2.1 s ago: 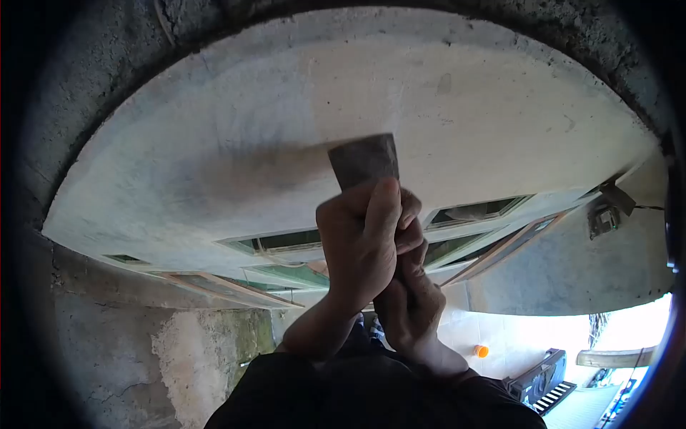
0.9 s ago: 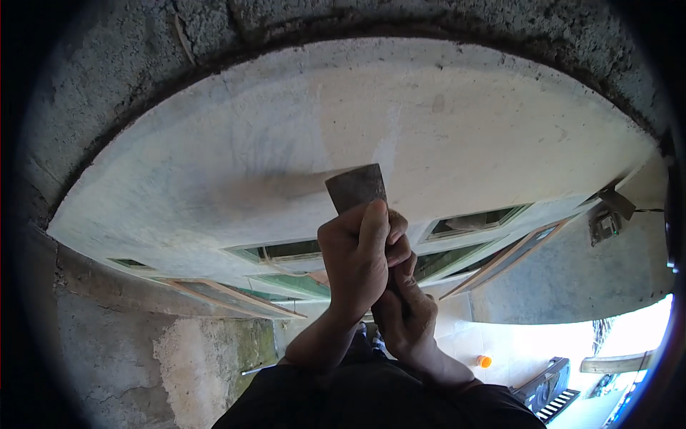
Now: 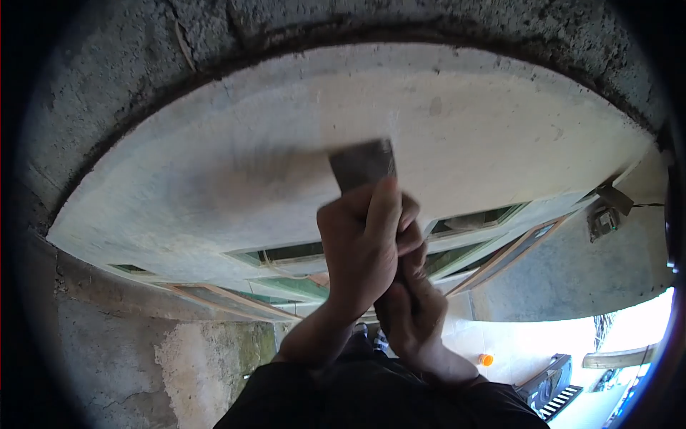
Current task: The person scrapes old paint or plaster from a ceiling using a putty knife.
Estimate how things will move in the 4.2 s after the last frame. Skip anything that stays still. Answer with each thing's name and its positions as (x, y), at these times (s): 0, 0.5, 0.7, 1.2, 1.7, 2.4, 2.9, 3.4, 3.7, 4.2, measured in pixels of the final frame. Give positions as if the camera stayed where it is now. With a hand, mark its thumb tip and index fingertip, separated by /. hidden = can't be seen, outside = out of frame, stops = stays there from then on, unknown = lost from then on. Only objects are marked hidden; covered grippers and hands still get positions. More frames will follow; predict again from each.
metal putty knife with dark handle: (366, 174) (366, 180) (366, 180) (366, 170) (362, 164) (363, 142) (368, 118) (358, 124) (355, 109) (356, 148)
left hand: (389, 178)/(406, 225) (391, 176)/(399, 228) (391, 179)/(409, 231) (393, 171)/(409, 222) (389, 169)/(405, 222) (395, 145)/(414, 207) (404, 132)/(421, 199) (392, 126)/(413, 192) (390, 103)/(416, 180) (392, 150)/(409, 209)
right hand: (390, 287)/(397, 239) (388, 290)/(392, 246) (391, 294)/(397, 250) (392, 288)/(403, 235) (388, 287)/(400, 237) (399, 280)/(409, 220) (405, 277)/(411, 218) (400, 276)/(405, 216) (400, 268)/(405, 202) (395, 279)/(396, 225)

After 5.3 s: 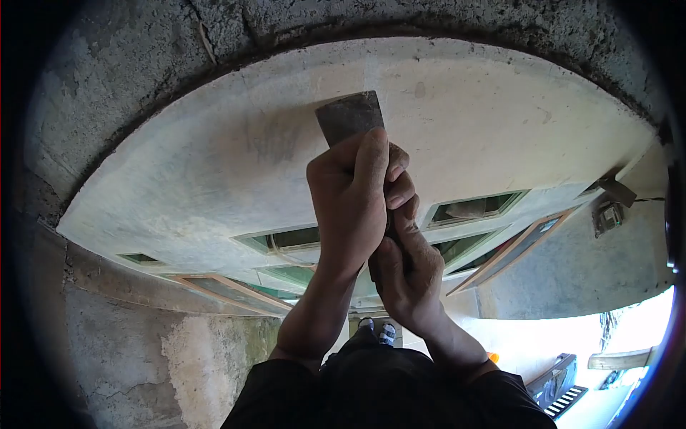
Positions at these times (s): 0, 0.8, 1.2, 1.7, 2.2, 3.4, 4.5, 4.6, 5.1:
metal putty knife with dark handle: (353, 125) (268, 256) (254, 271) (310, 285) (363, 232) (361, 233) (357, 222) stops
left hand: (378, 126)/(398, 176) (241, 276)/(225, 255) (258, 271)/(221, 254) (277, 277)/(300, 259) (356, 234)/(368, 233) (360, 229)/(367, 228) (359, 221)/(366, 223) stops
right hand: (380, 246)/(388, 197) (304, 284)/(297, 247) (292, 291)/(277, 265) (338, 311)/(337, 299) (384, 281)/(377, 279) (373, 280)/(369, 280) (374, 277)/(370, 280) (373, 277)/(368, 279) (371, 279)/(370, 274)

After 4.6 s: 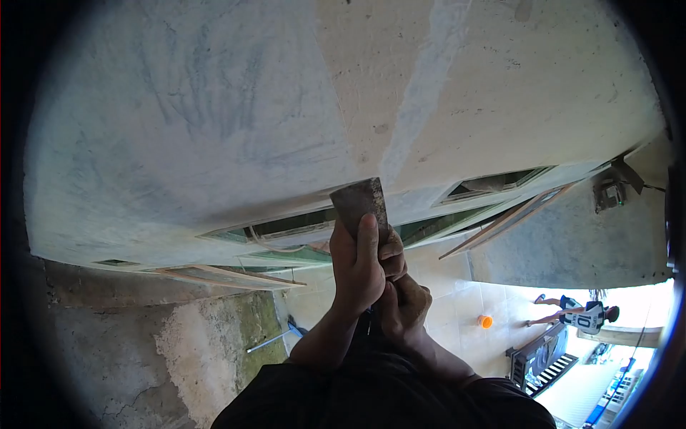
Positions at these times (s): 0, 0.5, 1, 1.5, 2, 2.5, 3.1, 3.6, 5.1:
metal putty knife with dark handle: (362, 209) (362, 209) (363, 207) (361, 207) (363, 204) (364, 202) (371, 182) (370, 184) (384, 150)
left hand: (370, 212)/(375, 217) (372, 210)/(377, 216) (374, 211)/(378, 216) (371, 211)/(376, 221) (375, 209)/(377, 218) (374, 205)/(380, 214) (387, 179)/(393, 193) (386, 185)/(391, 195) (414, 152)/(416, 164)
right hand: (387, 280)/(379, 281) (383, 282)/(380, 274) (389, 280)/(382, 280) (386, 282)/(377, 284) (387, 282)/(380, 281) (392, 284)/(384, 283) (404, 276)/(394, 274) (408, 283)/(399, 280) (443, 288)/(417, 283)

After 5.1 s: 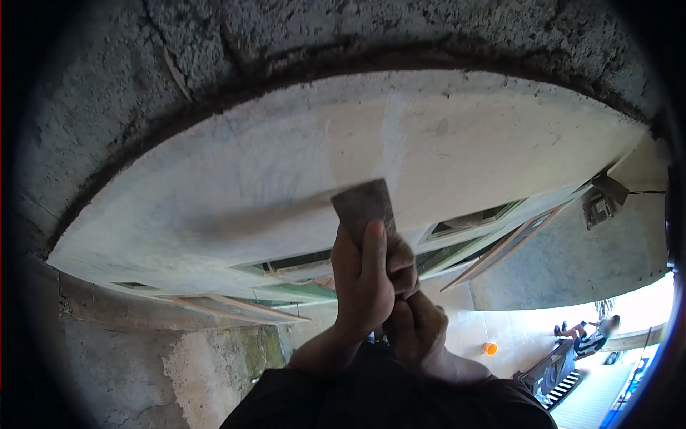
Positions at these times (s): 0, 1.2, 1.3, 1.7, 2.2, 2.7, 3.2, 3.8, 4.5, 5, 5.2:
metal putty knife with dark handle: (366, 213) (365, 176) (365, 162) (366, 182) (364, 173) (363, 186) (363, 192) (360, 254) (350, 248) (349, 258) (354, 248)
left hand: (378, 217)/(383, 221) (379, 182)/(390, 200) (383, 170)/(393, 189) (382, 183)/(393, 200) (388, 171)/(394, 200) (385, 184)/(392, 208) (381, 198)/(388, 216) (359, 256)/(368, 258) (352, 250)/(359, 252) (350, 259)/(358, 263) (357, 251)/(365, 258)
right hand: (406, 295)/(392, 295) (414, 287)/(397, 288) (414, 287)/(396, 288) (412, 289)/(395, 290) (417, 289)/(397, 293) (412, 291)/(394, 289) (407, 301)/(394, 300) (377, 307)/(371, 308) (362, 302)/(358, 297) (365, 304)/(363, 300) (367, 301)/(362, 289)

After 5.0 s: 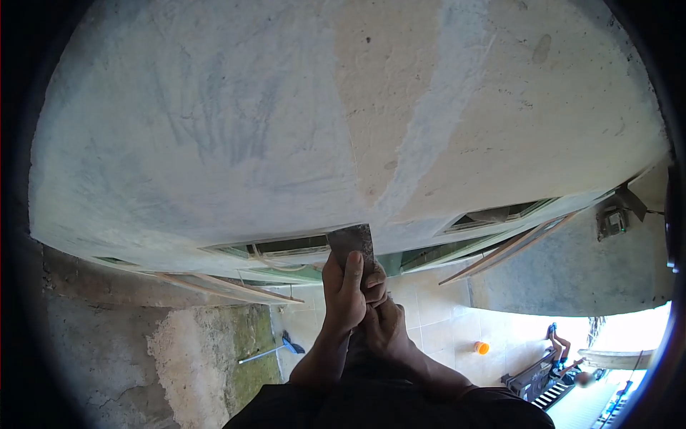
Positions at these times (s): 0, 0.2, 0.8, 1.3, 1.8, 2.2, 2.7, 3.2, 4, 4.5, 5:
metal putty knife with dark handle: (352, 248) (361, 236) (351, 242) (354, 240) (355, 233) (359, 235) (359, 232) (362, 233) (369, 221) (368, 216) (367, 209)
left hand: (354, 251)/(364, 257) (366, 241)/(374, 251) (359, 244)/(365, 250) (361, 240)/(365, 248) (363, 240)/(367, 245) (365, 243)/(371, 256) (367, 239)/(375, 257) (375, 236)/(380, 251) (383, 228)/(388, 243) (383, 218)/(391, 236) (384, 217)/(395, 232)
right hand: (367, 306)/(364, 300) (371, 306)/(365, 288) (359, 311)/(362, 297) (363, 313)/(358, 305) (367, 307)/(359, 297) (365, 313)/(362, 303) (374, 307)/(365, 303) (372, 312)/(370, 301) (381, 311)/(378, 303) (385, 316)/(384, 300) (386, 317)/(386, 298)

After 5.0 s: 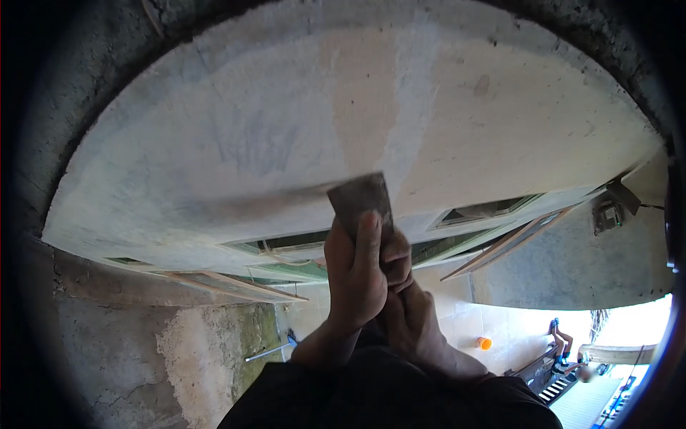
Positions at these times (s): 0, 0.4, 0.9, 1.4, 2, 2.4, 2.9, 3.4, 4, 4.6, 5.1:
metal putty knife with dark handle: (362, 207) (364, 200) (365, 184) (369, 185) (370, 173) (371, 179) (374, 175) (376, 144) (369, 153) (366, 150) (376, 130)
left hand: (373, 212)/(382, 224) (376, 201)/(383, 218) (375, 183)/(388, 209) (383, 182)/(392, 211) (385, 181)/(391, 208) (387, 182)/(400, 212) (394, 180)/(406, 213) (401, 148)/(410, 196) (394, 156)/(405, 200) (391, 155)/(407, 202) (408, 126)/(419, 182)
right hand: (380, 297)/(380, 281) (383, 294)/(378, 285) (384, 284)/(383, 274) (398, 286)/(385, 286) (398, 282)/(386, 276) (400, 289)/(388, 287) (401, 293)/(390, 284) (401, 287)/(394, 272) (404, 290)/(395, 278) (400, 307)/(389, 298) (408, 292)/(408, 279)

